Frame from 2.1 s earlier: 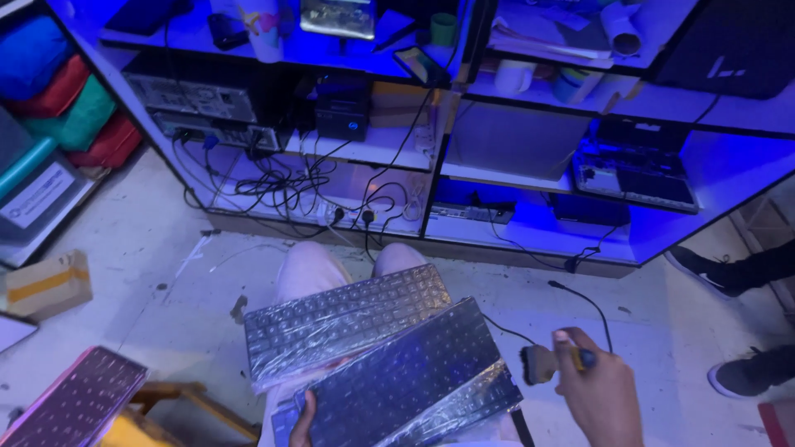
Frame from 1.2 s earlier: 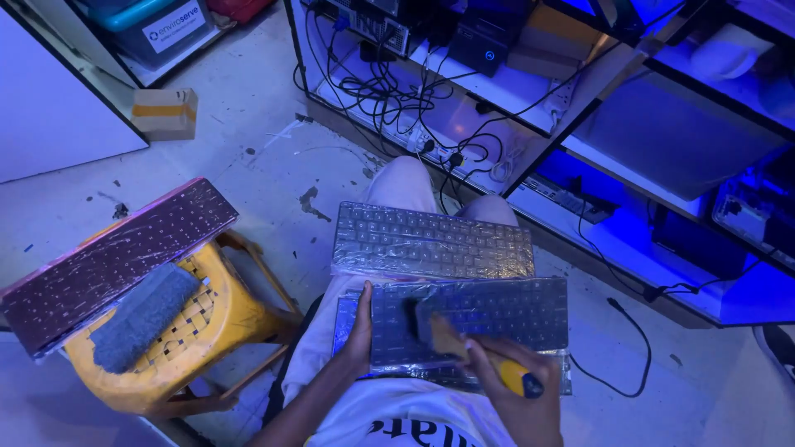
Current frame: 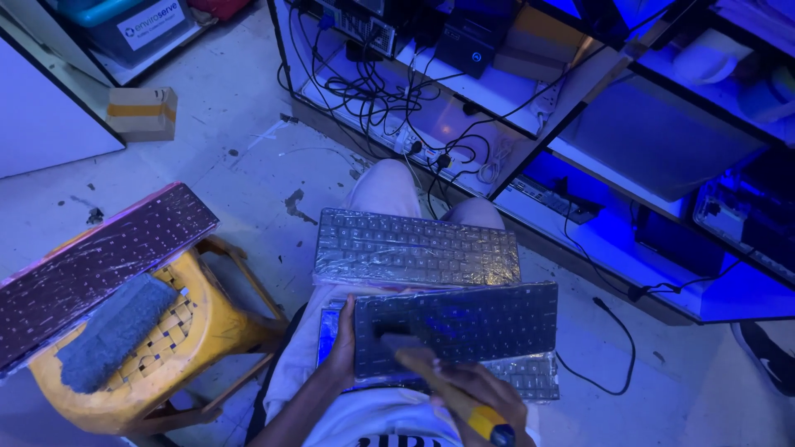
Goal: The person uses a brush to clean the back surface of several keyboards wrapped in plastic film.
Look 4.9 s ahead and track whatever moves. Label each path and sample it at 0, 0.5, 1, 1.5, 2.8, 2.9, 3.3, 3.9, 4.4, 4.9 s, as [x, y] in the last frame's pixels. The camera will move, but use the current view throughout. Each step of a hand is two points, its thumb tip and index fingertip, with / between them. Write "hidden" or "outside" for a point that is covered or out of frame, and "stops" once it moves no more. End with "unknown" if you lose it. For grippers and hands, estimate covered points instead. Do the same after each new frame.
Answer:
paintbrush with yellow-banded wooden handle: [445, 385] [545, 360] [561, 359] [427, 382] [408, 377] [402, 382] [532, 370] [426, 387] [601, 351] [435, 352]
left hand: [348, 302]/[392, 306] [357, 303]/[396, 308] [355, 302]/[397, 300] [352, 302]/[387, 300] [353, 296]/[391, 291] [350, 297]/[387, 294] [353, 296]/[384, 297] [373, 335]/[372, 297] [351, 297]/[381, 300] [352, 301]/[384, 303]
right hand: [430, 400]/[438, 381] [524, 360]/[538, 359] [542, 358]/[554, 361] [424, 395]/[445, 393] [402, 372]/[402, 358] [396, 376]/[395, 362] [498, 357]/[496, 333] [405, 381]/[398, 359] [572, 333]/[581, 317] [412, 354]/[404, 329]

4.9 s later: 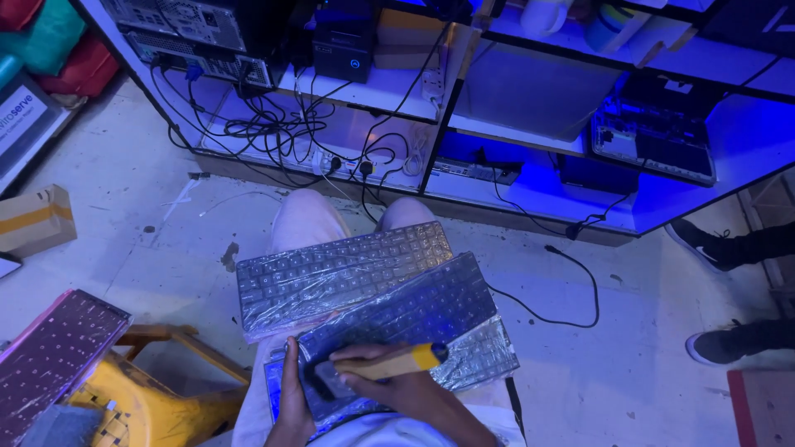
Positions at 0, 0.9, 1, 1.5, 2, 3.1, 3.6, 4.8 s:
paintbrush with yellow-banded wooden handle: [375, 368] [349, 389] [350, 412] [507, 322] [373, 423] [491, 350] [397, 380] [500, 277]
left hand: [292, 342]/[329, 331] [297, 341]/[328, 334] [297, 340]/[328, 330] [299, 340]/[327, 329] [293, 344]/[330, 330] [291, 343]/[325, 331] [284, 343]/[323, 327] [303, 362]/[327, 336]
right hand: [351, 378]/[339, 356] [349, 380]/[333, 348] [338, 404]/[319, 375] [474, 312]/[471, 293] [349, 423]/[330, 406] [457, 349]/[446, 325] [385, 375]/[373, 353] [483, 281]/[480, 261]

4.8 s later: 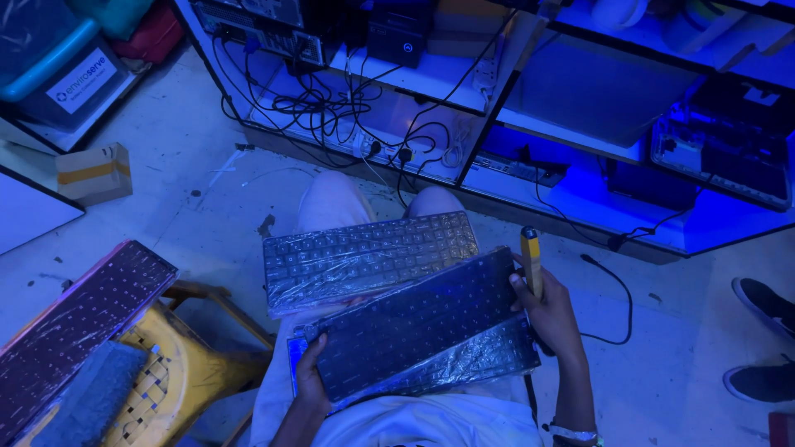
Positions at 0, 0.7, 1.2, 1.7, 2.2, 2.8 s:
paintbrush with yellow-banded wooden handle: [533, 279] [654, 333] [681, 378] [600, 330] [632, 325] [553, 321]
black plastic-wrapped keyboard with silver back: [419, 325] [458, 338] [496, 354] [455, 324] [438, 325] [437, 328]
left hand: [327, 341]/[351, 318] [298, 390]/[344, 301] [299, 369]/[363, 301] [360, 347]/[367, 330] [373, 346]/[378, 333] [382, 359]/[378, 331]
right hand: [514, 281]/[512, 261] [587, 316]/[596, 306] [655, 370]/[656, 359] [560, 317]/[563, 301] [631, 311]/[596, 297] [528, 301]/[531, 292]

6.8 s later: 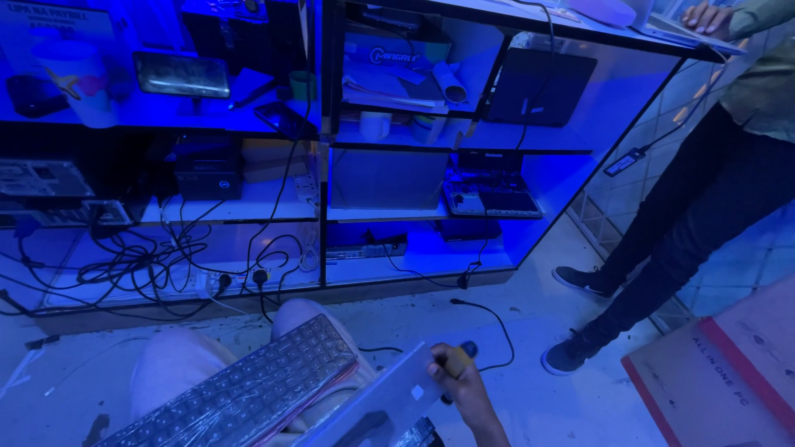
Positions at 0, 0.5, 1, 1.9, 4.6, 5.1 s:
paintbrush with yellow-banded wooden handle: [456, 363] [510, 381] [489, 368] outside hidden [430, 390]
black plastic-wrapped keyboard with silver back: [373, 416] [402, 422] [347, 433] [342, 440] hidden hidden
right hand: [430, 366]/[428, 359] [485, 375]/[482, 378] [457, 363]/[449, 360] outside outside [408, 392]/[404, 375]

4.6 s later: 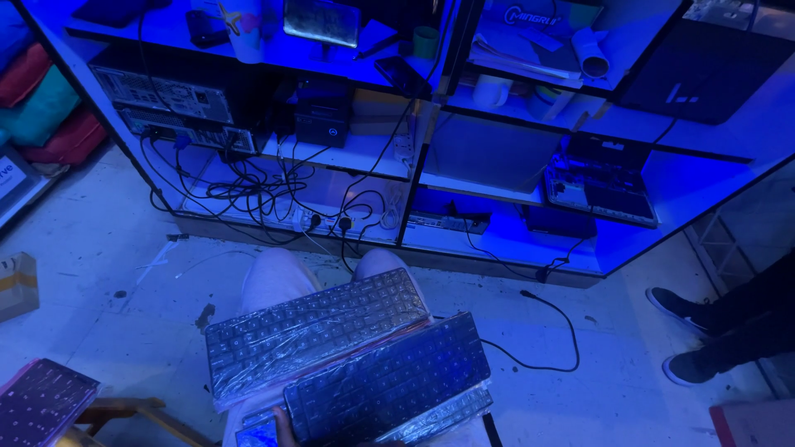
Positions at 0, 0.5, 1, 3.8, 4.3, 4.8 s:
paintbrush with yellow-banded wooden handle: hidden [501, 369] [486, 387] [351, 410] outside [348, 397]
right hand: [366, 426]/[368, 422] [478, 363]/[476, 347] [487, 389]/[477, 356] [323, 400]/[316, 381] [342, 444]/[334, 433] [319, 395]/[310, 371]

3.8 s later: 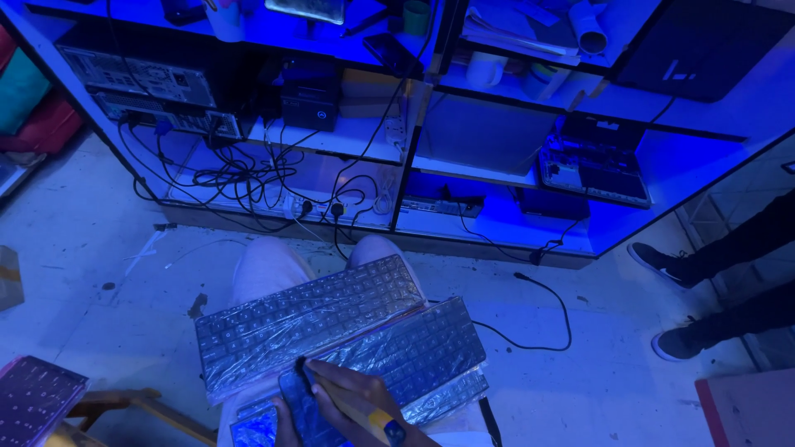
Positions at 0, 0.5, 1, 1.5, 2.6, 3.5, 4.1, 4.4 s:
paintbrush with yellow-banded wooden handle: [349, 402] [373, 437] [346, 389] [347, 434] [488, 326] [353, 420] [347, 418] [351, 413]
right hand: [319, 393]/[312, 374] [340, 435]/[332, 424] [316, 388]/[305, 364] [322, 437]/[309, 423] [470, 323]/[469, 309] [325, 421]/[313, 398] [326, 423]/[314, 399] [331, 415]/[323, 389]

